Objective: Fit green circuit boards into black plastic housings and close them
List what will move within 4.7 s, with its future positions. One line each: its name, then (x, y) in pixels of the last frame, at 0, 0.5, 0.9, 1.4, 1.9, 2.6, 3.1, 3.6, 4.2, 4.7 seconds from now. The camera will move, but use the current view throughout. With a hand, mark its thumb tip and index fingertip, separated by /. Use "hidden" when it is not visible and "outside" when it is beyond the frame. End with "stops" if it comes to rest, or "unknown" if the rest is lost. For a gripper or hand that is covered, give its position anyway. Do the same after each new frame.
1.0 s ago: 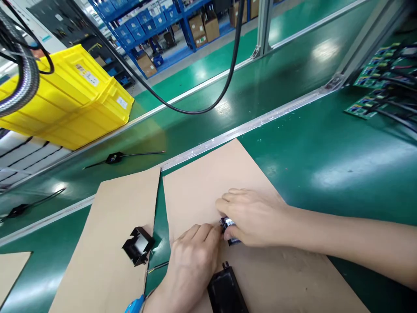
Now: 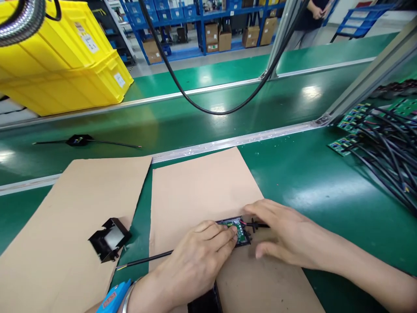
black plastic housing: (235, 233) (231, 231) (234, 230) (234, 232) (239, 233) (220, 208) (173, 129) stops
green circuit board with cables: (235, 231) (231, 229) (234, 226) (234, 228) (239, 230) (219, 207) (173, 128) stops
black plastic housing: (109, 240) (109, 240) (109, 240) (109, 240) (109, 240) (109, 240) (109, 240) (130, 237) (219, 215) hidden
black plastic housing: (205, 303) (205, 303) (205, 303) (205, 303) (205, 303) (205, 303) (205, 303) (220, 292) (220, 257) (220, 257)
left hand: (225, 250)/(240, 240) (222, 250)/(237, 243) (228, 255)/(241, 244) (223, 250)/(242, 239) (222, 247)/(243, 230) (160, 204)/(164, 208) (138, 187)/(146, 174) (134, 252)/(135, 224) (224, 238)/(225, 201) unknown
right hand: (257, 244)/(246, 220) (267, 224)/(257, 236) (255, 229)/(255, 235) (257, 232)/(246, 229) (257, 229)/(246, 225) (283, 181)/(278, 180) (219, 180)/(215, 180) (231, 303)/(205, 266) (322, 160)/(311, 153) outside/(412, 146)

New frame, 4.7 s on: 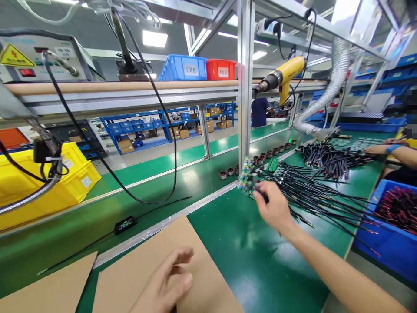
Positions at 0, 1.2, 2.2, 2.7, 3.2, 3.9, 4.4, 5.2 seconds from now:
green circuit board with cables: (248, 167) (197, 182) (221, 265) (230, 303) (202, 299) (162, 295) (157, 300) outside
green circuit board with cables: (247, 175) (200, 201) (216, 286) outside outside stops
bunch of green circuit boards with cables: (246, 183) (200, 224) outside outside outside stops
right hand: (256, 195)/(255, 195) (241, 235)/(255, 245) (226, 296)/(229, 287) (242, 305)/(233, 306) unknown

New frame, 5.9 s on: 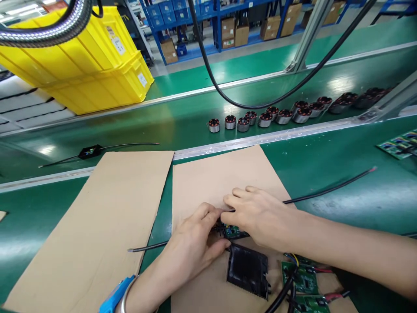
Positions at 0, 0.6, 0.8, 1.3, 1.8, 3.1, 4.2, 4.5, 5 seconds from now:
black plastic housing: (233, 230) (234, 227) (236, 228) (235, 227) (234, 227) (241, 227) stops
green circuit board with cables: (233, 230) (234, 228) (234, 229) (233, 229) (233, 228) (240, 226) (243, 221) stops
left hand: (221, 240)/(227, 218) (207, 228)/(214, 226) (212, 226)/(216, 230) (209, 223)/(214, 231) (209, 226)/(215, 232) (212, 228)/(218, 226) (240, 243)/(255, 232) (240, 239)/(251, 233) (237, 238)/(244, 238)
right hand: (237, 220)/(233, 224) (240, 220)/(235, 226) (240, 221)/(236, 226) (240, 219)/(236, 225) (240, 220)/(237, 225) (236, 234)/(226, 217) (274, 211)/(265, 207) (264, 215)/(269, 228) (258, 215)/(267, 231)

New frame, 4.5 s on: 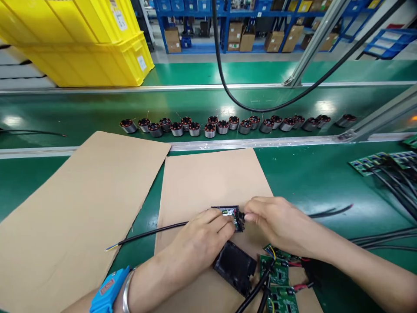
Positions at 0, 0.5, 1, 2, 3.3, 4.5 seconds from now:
black plastic housing: (228, 219) (228, 219) (231, 216) (223, 214) (230, 225) (158, 116)
green circuit board with cables: (228, 215) (228, 215) (232, 213) (223, 214) (230, 225) (158, 115)
green circuit board with cables: (279, 255) (279, 255) (279, 255) (279, 255) (279, 255) (276, 245)
left hand: (225, 233)/(236, 229) (222, 232)/(228, 233) (223, 234)/(238, 222) (215, 234)/(228, 232) (176, 229)/(180, 228) (213, 213)/(213, 200)
right hand: (250, 213)/(253, 224) (244, 213)/(251, 227) (244, 215)/(245, 220) (240, 218)/(232, 212) (282, 211)/(280, 212) (284, 251)/(267, 237)

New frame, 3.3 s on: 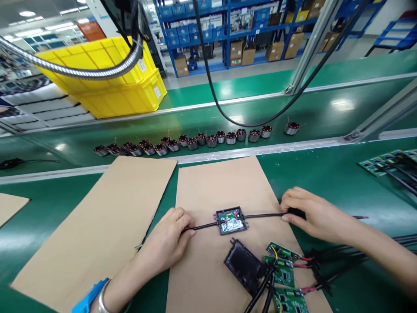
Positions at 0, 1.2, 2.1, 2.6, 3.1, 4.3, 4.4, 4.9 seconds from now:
black plastic housing: (231, 221) (174, 140) stops
black plastic housing: (246, 267) (246, 267) (246, 267) (246, 267) (244, 236) (241, 232) stops
green circuit board with cables: (231, 221) (174, 139) stops
green circuit board with cables: (281, 253) (280, 246) (246, 226) (237, 219) (243, 234) stops
left hand: (189, 230)/(192, 229) (219, 214)/(219, 204) (249, 245)/(243, 228) (236, 221)/(229, 221) (236, 249)/(238, 219) (230, 248)/(235, 221) (223, 242)/(230, 225) (224, 226)/(223, 241)
right hand: (285, 214)/(284, 215) (287, 251)/(271, 238) (258, 230)/(248, 215) (253, 216)/(252, 220) (255, 229)/(251, 232) (246, 230)/(246, 233) stops

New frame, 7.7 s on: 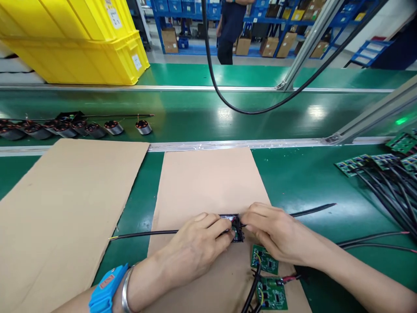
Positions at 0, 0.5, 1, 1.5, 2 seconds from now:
left hand: (224, 242)/(231, 238) (222, 243)/(233, 235) (218, 243)/(238, 232) (214, 246)/(238, 228) (219, 254)/(250, 235)

